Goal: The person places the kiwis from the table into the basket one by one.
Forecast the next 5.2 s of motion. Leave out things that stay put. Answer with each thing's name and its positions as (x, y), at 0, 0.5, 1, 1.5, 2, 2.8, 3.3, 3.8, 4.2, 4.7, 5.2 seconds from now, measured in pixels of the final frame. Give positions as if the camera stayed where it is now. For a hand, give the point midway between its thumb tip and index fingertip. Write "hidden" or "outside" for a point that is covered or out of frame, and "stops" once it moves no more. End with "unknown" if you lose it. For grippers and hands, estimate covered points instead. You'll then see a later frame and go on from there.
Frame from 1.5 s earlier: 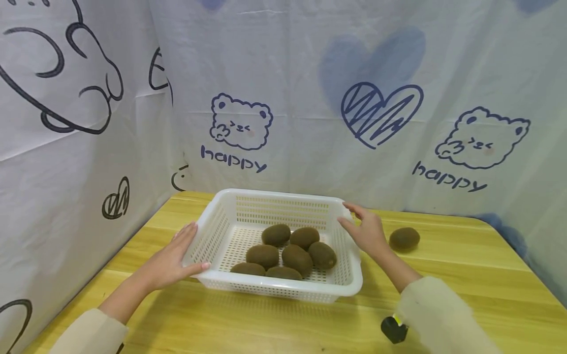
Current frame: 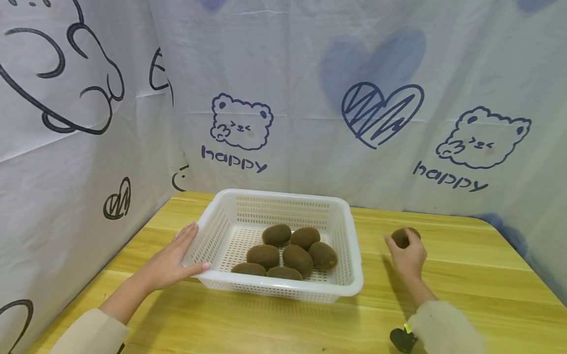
brown kiwi: (406, 237) (405, 237) (406, 236) (407, 238) (405, 242) (405, 241) (403, 236) (392, 226) (372, 222) (335, 222) (294, 226)
right hand: (388, 229) (396, 233) (398, 235) (400, 237) (399, 239) (402, 239) (400, 234) (391, 223) (372, 218) (337, 218) (297, 222)

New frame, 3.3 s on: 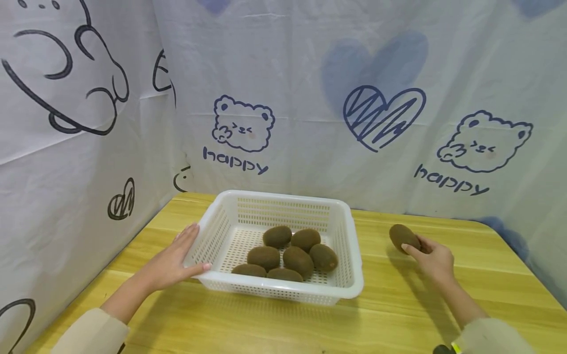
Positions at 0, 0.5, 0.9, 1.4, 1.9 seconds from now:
brown kiwi: (404, 239) (393, 229) (374, 224) (337, 223) (296, 228)
right hand: (401, 236) (392, 225) (372, 220) (338, 220) (298, 224)

